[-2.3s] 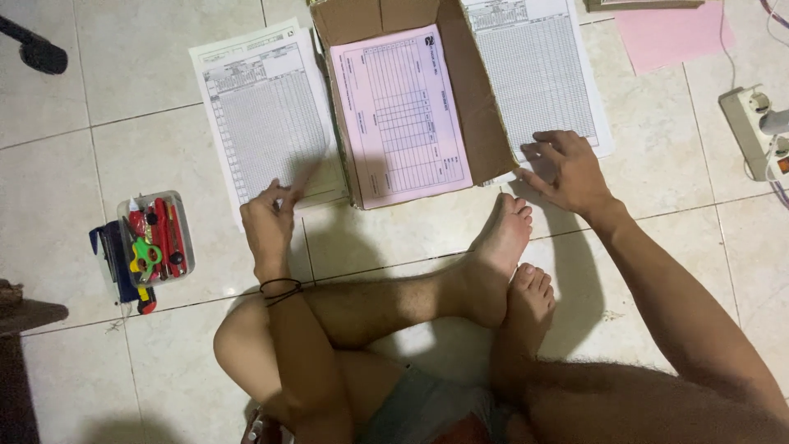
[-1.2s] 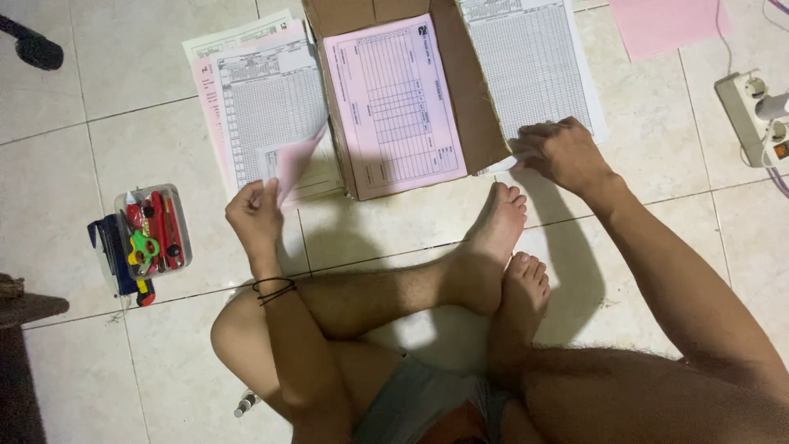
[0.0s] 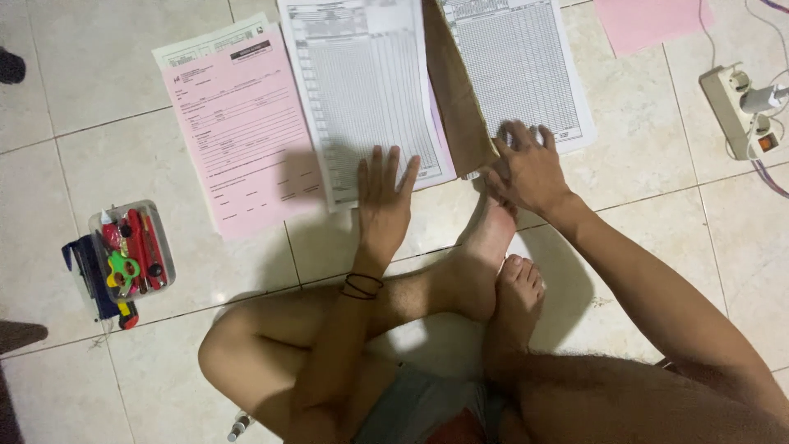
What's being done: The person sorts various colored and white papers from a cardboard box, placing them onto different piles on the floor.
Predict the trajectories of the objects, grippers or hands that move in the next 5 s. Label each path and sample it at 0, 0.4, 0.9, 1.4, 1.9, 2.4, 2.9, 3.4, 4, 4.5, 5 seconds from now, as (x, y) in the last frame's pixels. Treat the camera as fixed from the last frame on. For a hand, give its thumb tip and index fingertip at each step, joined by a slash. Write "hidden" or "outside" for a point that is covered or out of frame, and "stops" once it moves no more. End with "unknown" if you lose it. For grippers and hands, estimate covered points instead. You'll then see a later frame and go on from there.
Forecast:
white grid form: (364, 99) (379, 117) (379, 108) (379, 105) (378, 104) hidden hidden hidden hidden hidden hidden
white grid form: (518, 69) (518, 69) (517, 74) (515, 75) (530, 41) (392, 98) (384, 106) stops
small clear spray bottle: (240, 425) (240, 425) (240, 425) (240, 425) (240, 425) (242, 423) (244, 421) (358, 271) (521, 236) (501, 245) (521, 213)
left hand: (400, 180)/(416, 159) (423, 197)/(425, 170) (402, 194)/(401, 169) (405, 194)/(402, 173) (398, 194)/(403, 174) (285, 358)/(300, 321) (250, 423)/(224, 412) (339, 276)/(329, 256) (409, 192)/(460, 169) (363, 213)/(390, 161) (374, 214)/(396, 164)
right hand: (487, 173)/(492, 141) (480, 175)/(481, 138) (493, 173)/(498, 168) (492, 164)/(497, 156) (571, 86)/(552, 47) (403, 171)/(380, 143) (393, 201)/(373, 170) (384, 296)/(355, 247) (532, 208)/(491, 175) (490, 249)/(481, 215) (523, 210)/(532, 169)

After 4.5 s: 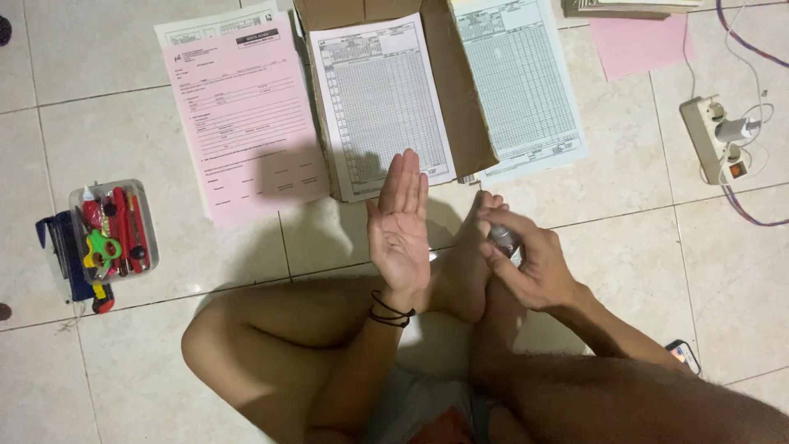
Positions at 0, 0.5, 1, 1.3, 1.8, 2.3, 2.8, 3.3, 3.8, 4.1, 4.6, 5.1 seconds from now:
small clear spray bottle: (505, 243) (533, 211) (479, 226) (453, 222) (443, 236) (475, 255) (476, 220) (738, 241) stops
left hand: (367, 206)/(396, 157) (379, 207)/(402, 160) (433, 219)/(459, 172) (450, 222)/(456, 180) (456, 222)/(458, 203) (495, 241)/(509, 220) (487, 235)/(485, 190) (494, 241)/(508, 213) (437, 283)/(443, 225) (443, 219)/(443, 212) (419, 245)/(415, 231) (504, 237)/(498, 186)
right hand: (487, 250)/(481, 216) (522, 213)/(534, 174) (473, 240)/(483, 213) (469, 217)/(467, 193) (606, 156)/(558, 115) (578, 155)/(521, 148) (474, 246)/(478, 188) (574, 195)/(601, 172) (447, 313)/(392, 250) (465, 246)/(426, 245) (517, 175)/(491, 182) (451, 281)/(401, 260)

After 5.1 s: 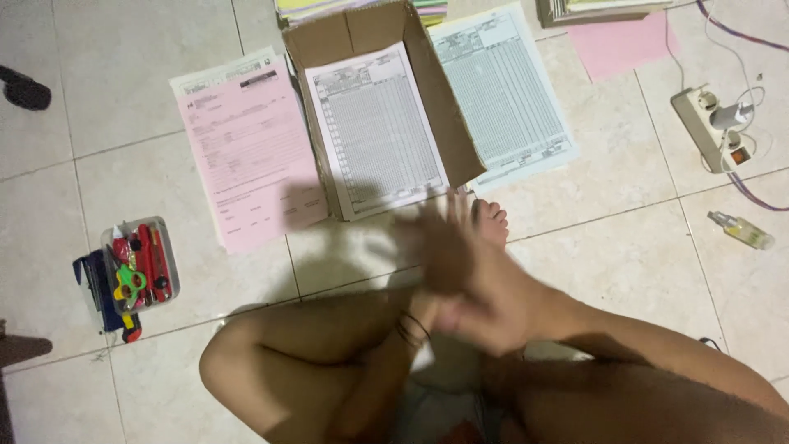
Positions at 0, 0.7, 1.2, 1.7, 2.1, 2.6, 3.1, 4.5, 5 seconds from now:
light blue grid form: (503, 96) (503, 96) (506, 104) (501, 84) (391, 98) (392, 129) (319, 103) hidden hidden
pink form with black label: (251, 157) (251, 157) (248, 148) (249, 148) (248, 138) (315, 124) (385, 138) (378, 130) (378, 130)
pink form with lined sections: hidden hidden (503, 101) (503, 101) (503, 101) (503, 101) (503, 101) (508, 100) (397, 88)
white form with dense tables: (222, 72) (222, 72) (222, 72) (222, 72) (222, 72) (222, 72) (222, 72) (222, 72) (257, 150)
left hand: (497, 242)/(486, 193) (298, 233)/(279, 199) (268, 220)/(268, 209) (274, 215)/(268, 199) (256, 216)/(253, 196) (337, 199)/(340, 176) (397, 213)/(406, 192) (288, 227)/(285, 204) (293, 228)/(288, 212)
right hand: (429, 281)/(386, 266) (517, 179)/(515, 147) (533, 165)/(531, 163) (564, 127)/(548, 105) (415, 176)/(391, 157) (401, 224)/(381, 204) (441, 209)/(435, 195) (573, 142)/(575, 121) (428, 175)/(407, 153)

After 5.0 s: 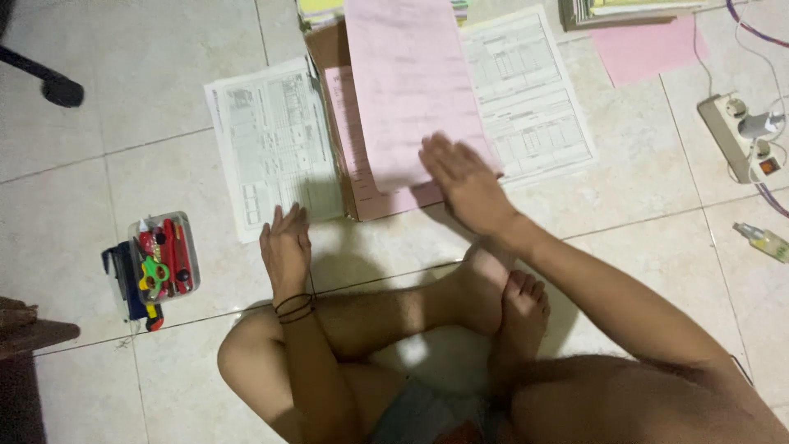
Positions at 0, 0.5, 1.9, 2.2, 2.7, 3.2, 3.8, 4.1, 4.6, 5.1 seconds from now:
pink form with lined sections: (413, 89) (394, 134) (380, 77) (380, 77) hidden hidden hidden hidden hidden hidden
white form with dense tables: (276, 148) (279, 146) (386, 158) (396, 154) (391, 124) (392, 125) hidden hidden hidden hidden
white form with two tables: (528, 96) (528, 96) (528, 96) (525, 98) (527, 94) (492, 70) (399, 131) (390, 130) (391, 123) hidden
yellow grid form: hidden hidden (277, 145) (277, 145) (277, 145) (277, 145) (279, 158) (273, 155) (290, 142) (377, 102)
left hand: (308, 224)/(304, 209) (298, 223)/(300, 211) (415, 214)/(431, 196) (427, 220)/(432, 202) (410, 212)/(406, 182) (342, 203)/(320, 178) (295, 234)/(292, 208) (292, 227)/(289, 206) (280, 222)/(274, 197) (402, 189)/(419, 167)
right hand: (441, 175)/(422, 154) (413, 224)/(402, 197) (538, 184)/(525, 171) (540, 173)/(538, 174) (556, 168)/(565, 168) (545, 129)/(527, 99) (412, 199)/(393, 172) (401, 217)/(389, 186) (447, 192)/(443, 170) (510, 188)/(502, 157)

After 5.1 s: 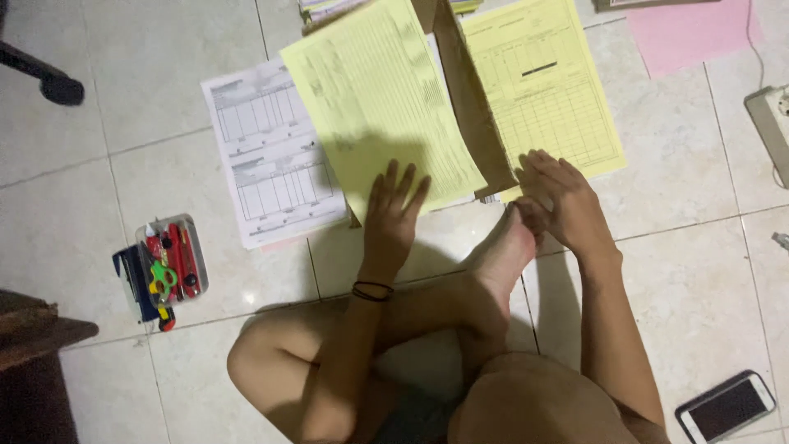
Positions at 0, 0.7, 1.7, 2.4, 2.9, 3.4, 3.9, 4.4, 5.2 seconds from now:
yellow grid form: (382, 111) (395, 128) (397, 130) (397, 130) hidden hidden hidden hidden hidden
yellow form with black bar: (545, 92) (545, 92) (533, 110) (427, 124) (400, 132) (399, 137) (399, 142) (399, 142) hidden
white two-part receipt form: (274, 158) (274, 158) (274, 158) (279, 160) (277, 160) (265, 157) (306, 155) (397, 134) (401, 129)
left hand: (409, 203)/(427, 182) (428, 219)/(423, 188) (307, 241)/(294, 206) (305, 233)/(305, 229) (295, 236)/(295, 222) (270, 236)/(277, 230) (344, 231)/(339, 210) (416, 215)/(431, 195) (428, 216)/(418, 190)
right hand: (525, 203)/(518, 170) (531, 193)/(526, 187) (566, 174)/(567, 158) (486, 185)/(464, 148) (413, 214)/(404, 190) (417, 231)/(407, 197) (474, 204)/(469, 176) (539, 212)/(532, 180) (545, 200)/(540, 190)

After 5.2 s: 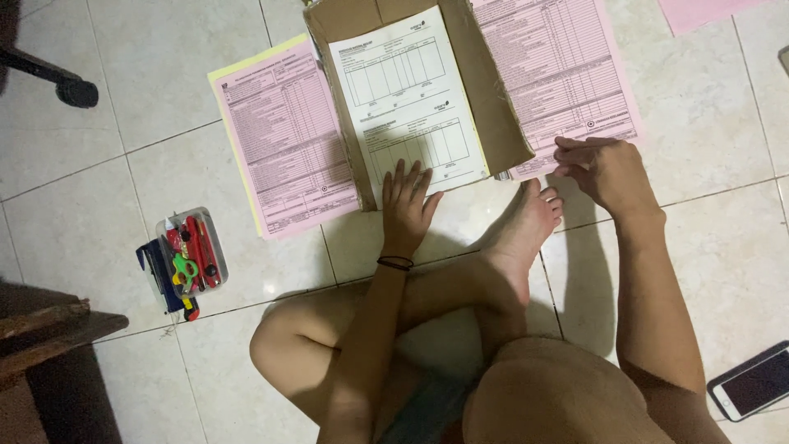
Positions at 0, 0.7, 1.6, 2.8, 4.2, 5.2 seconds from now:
pink checklist form: (558, 74) (556, 59) (408, 108) (399, 107) hidden hidden
pink checklist form: (286, 138) (286, 138) (282, 134) (255, 123) (402, 111) hidden
yellow four-panel form: hidden (556, 78) (556, 78) (556, 78) (558, 77) (406, 110)
left hand: (441, 194)/(429, 168) (386, 218)/(386, 208) (315, 217)/(314, 214) (338, 222)/(331, 201) (447, 192)/(425, 164) (317, 216)/(316, 207)
right hand: (563, 170)/(557, 160) (600, 141)/(583, 126) (430, 189)/(417, 180) (557, 151)/(550, 136) (592, 141)/(576, 129) (426, 202)/(417, 179)

